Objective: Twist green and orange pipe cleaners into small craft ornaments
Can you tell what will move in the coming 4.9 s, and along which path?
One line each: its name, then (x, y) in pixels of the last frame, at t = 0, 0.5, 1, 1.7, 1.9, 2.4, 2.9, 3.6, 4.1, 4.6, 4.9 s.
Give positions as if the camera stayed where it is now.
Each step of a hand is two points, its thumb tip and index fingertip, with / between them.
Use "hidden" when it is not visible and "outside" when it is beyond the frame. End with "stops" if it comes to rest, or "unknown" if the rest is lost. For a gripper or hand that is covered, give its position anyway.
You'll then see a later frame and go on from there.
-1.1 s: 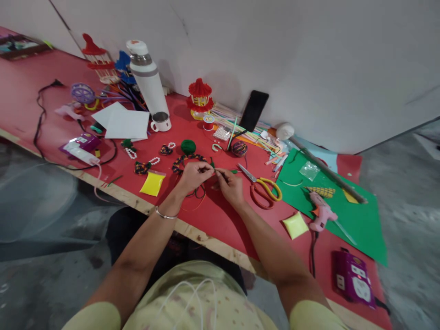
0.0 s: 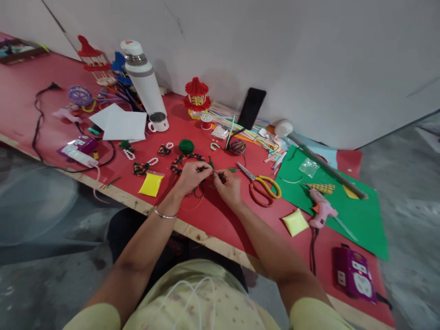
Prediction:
green yarn tassel with orange thread: (212, 178) (212, 177) (211, 177) (211, 177) (211, 177) (211, 177) (212, 176) (213, 175) (206, 183) (208, 185) (208, 186)
right hand: (214, 174)/(213, 175) (216, 175)/(213, 176) (216, 175)/(213, 177) (215, 175)/(213, 177) (215, 175)/(213, 176) (215, 176)/(214, 178) (214, 175)/(215, 166) (217, 172)/(216, 172) (216, 172)/(214, 168) (215, 172)/(215, 165) (219, 171)/(216, 168)

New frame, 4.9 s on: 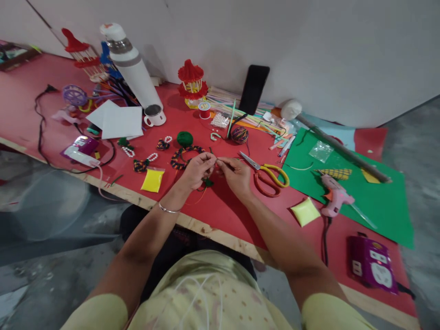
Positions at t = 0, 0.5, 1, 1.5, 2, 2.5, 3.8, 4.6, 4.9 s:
green yarn tassel with orange thread: (208, 180) (206, 181) (205, 180) (204, 178) (204, 176) (207, 173) (213, 173) (213, 173) (216, 171)
left hand: (217, 159)/(214, 162) (222, 169)/(217, 166) (218, 165)/(218, 165) (216, 165)/(216, 166) (212, 162)/(214, 164) (213, 161)/(215, 162) (215, 165)/(215, 166) (210, 163)/(211, 163) (216, 167)/(215, 167)
right hand: (219, 162)/(216, 160) (220, 163)/(218, 169) (221, 164)/(219, 165) (220, 165)/(216, 165) (216, 168)/(220, 151) (220, 165)/(218, 156) (219, 170)/(219, 160) (216, 169)/(217, 168) (219, 168)/(219, 165)

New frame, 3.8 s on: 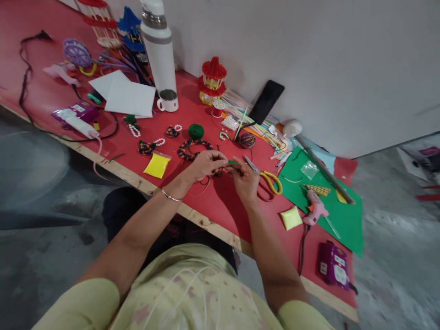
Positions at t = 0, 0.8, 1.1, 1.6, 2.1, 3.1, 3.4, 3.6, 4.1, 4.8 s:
right hand: (229, 168)/(231, 158) (229, 166)/(227, 165) (231, 165)/(229, 163) (232, 166)/(230, 170) (232, 166)/(231, 169) (230, 168)/(233, 167) (233, 165)/(232, 165) (233, 165)/(231, 166) stops

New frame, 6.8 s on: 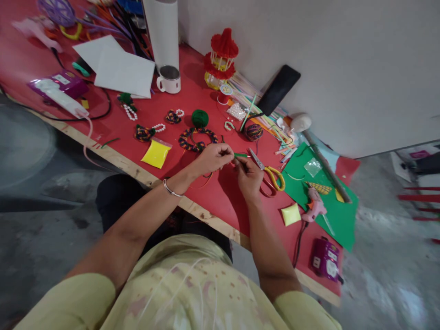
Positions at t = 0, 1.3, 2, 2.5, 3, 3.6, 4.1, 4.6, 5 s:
green yarn tassel with orange thread: (235, 160) hidden hidden (240, 142) (229, 156) stops

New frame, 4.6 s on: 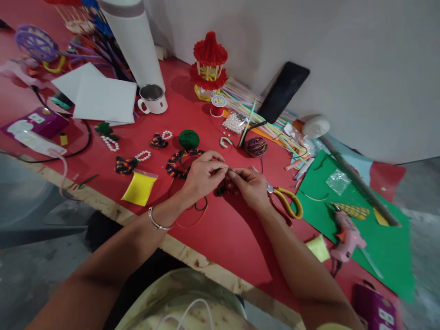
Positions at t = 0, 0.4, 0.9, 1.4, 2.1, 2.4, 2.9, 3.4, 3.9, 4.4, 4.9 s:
green yarn tassel with orange thread: (221, 188) (221, 188) (221, 188) (222, 189) (218, 189) (217, 191) (217, 193) stops
left hand: (224, 169)/(229, 170) (223, 170)/(228, 172) (223, 170)/(227, 173) (224, 169)/(227, 172) (228, 168)/(232, 171) (229, 171)/(232, 176) stops

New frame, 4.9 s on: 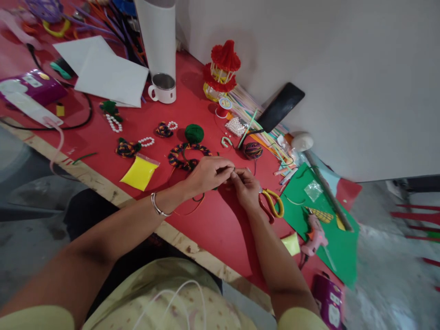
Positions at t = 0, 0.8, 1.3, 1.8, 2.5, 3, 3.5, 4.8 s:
left hand: (231, 169)/(233, 174) (232, 169)/(235, 171) (232, 169)/(235, 170) (232, 169)/(232, 171) (229, 166)/(230, 169) (226, 165)/(225, 167) (225, 165)/(224, 167) (227, 169)/(226, 173)
right hand: (232, 173)/(229, 173) (241, 172)/(248, 156) (238, 172)/(237, 166) (238, 172)/(233, 168) (253, 163)/(250, 177) (235, 172)/(233, 164) (224, 176)/(226, 173) (230, 172)/(227, 169)

